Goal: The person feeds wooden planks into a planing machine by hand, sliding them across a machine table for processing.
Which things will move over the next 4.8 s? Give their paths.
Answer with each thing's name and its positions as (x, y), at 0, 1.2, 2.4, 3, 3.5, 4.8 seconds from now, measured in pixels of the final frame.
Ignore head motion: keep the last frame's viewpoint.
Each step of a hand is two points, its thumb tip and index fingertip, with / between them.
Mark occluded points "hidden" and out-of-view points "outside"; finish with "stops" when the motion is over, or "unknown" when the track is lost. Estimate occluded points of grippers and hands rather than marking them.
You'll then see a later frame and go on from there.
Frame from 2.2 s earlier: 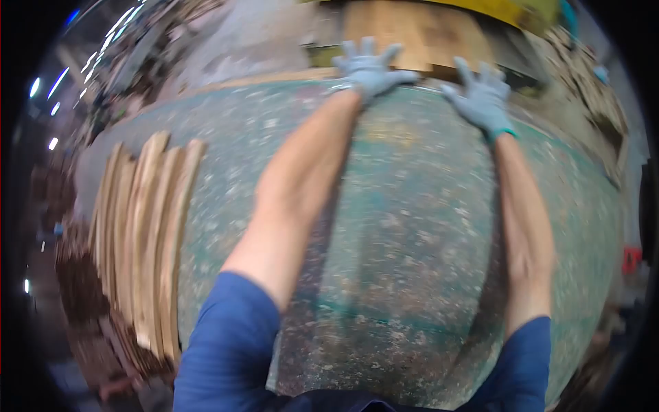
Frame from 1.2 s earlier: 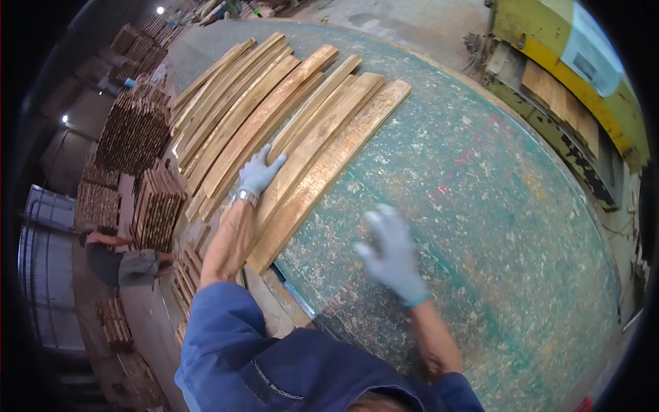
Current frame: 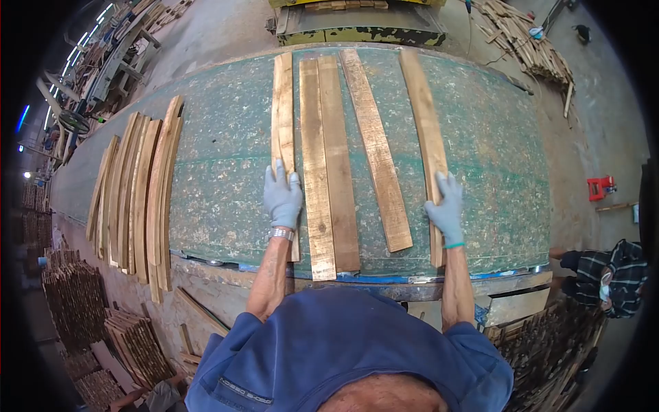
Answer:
bunch of wooden planks: (345, 160) (334, 60) (328, 20) (324, 23) (315, 15) (257, 20)
bunch of four wooden planks: (158, 196) (158, 196) (158, 196) (158, 196) (158, 196) (221, 184)
left hand: (292, 173)/(277, 160) (330, 149)/(331, 115) (336, 52)/(325, 35) (334, 41)/(323, 24) (328, 33)/(314, 15) (197, 180)/(180, 190)
right hand: (430, 200)/(438, 172) (344, 143)/(362, 109) (340, 46)/(354, 33) (339, 37)/(352, 22) (337, 31)/(349, 20) (211, 232)/(212, 186)

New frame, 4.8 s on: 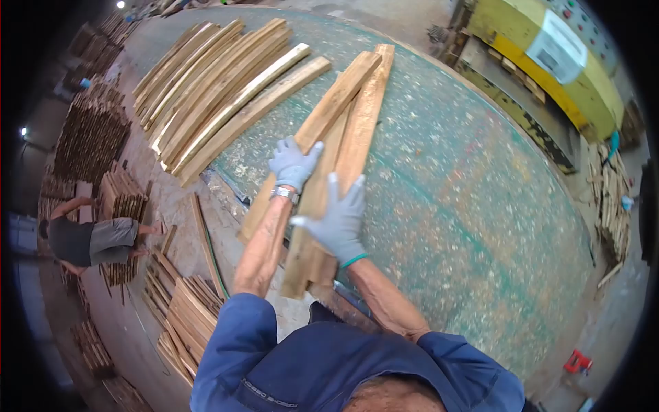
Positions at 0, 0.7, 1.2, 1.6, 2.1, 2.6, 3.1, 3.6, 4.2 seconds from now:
bunch of four wooden planks: (332, 160) (416, 220) (468, 216) (471, 214) (470, 216) (470, 216) (470, 216) (481, 231) (497, 202)
pale wooden plank: (250, 111) (250, 111) (250, 111) (258, 110) (328, 137) (377, 164) (378, 182) (434, 190) (452, 162)
brown wooden plank: (237, 103) (237, 103) (237, 103) (241, 99) (307, 126) (325, 157) (349, 163) (426, 177) (448, 152)
left hand: (322, 147)/(291, 139) (368, 215)/(335, 197) (387, 158)/(382, 138) (242, 114)/(220, 108) (322, 144)/(291, 132) (329, 158)/(328, 141) (361, 159)/(344, 139) (441, 197)/(438, 160) (407, 266)/(430, 233)
right hand: (310, 218)/(346, 175) (444, 305)/(470, 288) (450, 267)/(481, 255) (457, 270)/(484, 258) (296, 221)/(317, 178) (360, 241)/(376, 206) (412, 264)/(442, 249) (461, 273)/(493, 261) (434, 276)/(473, 249)

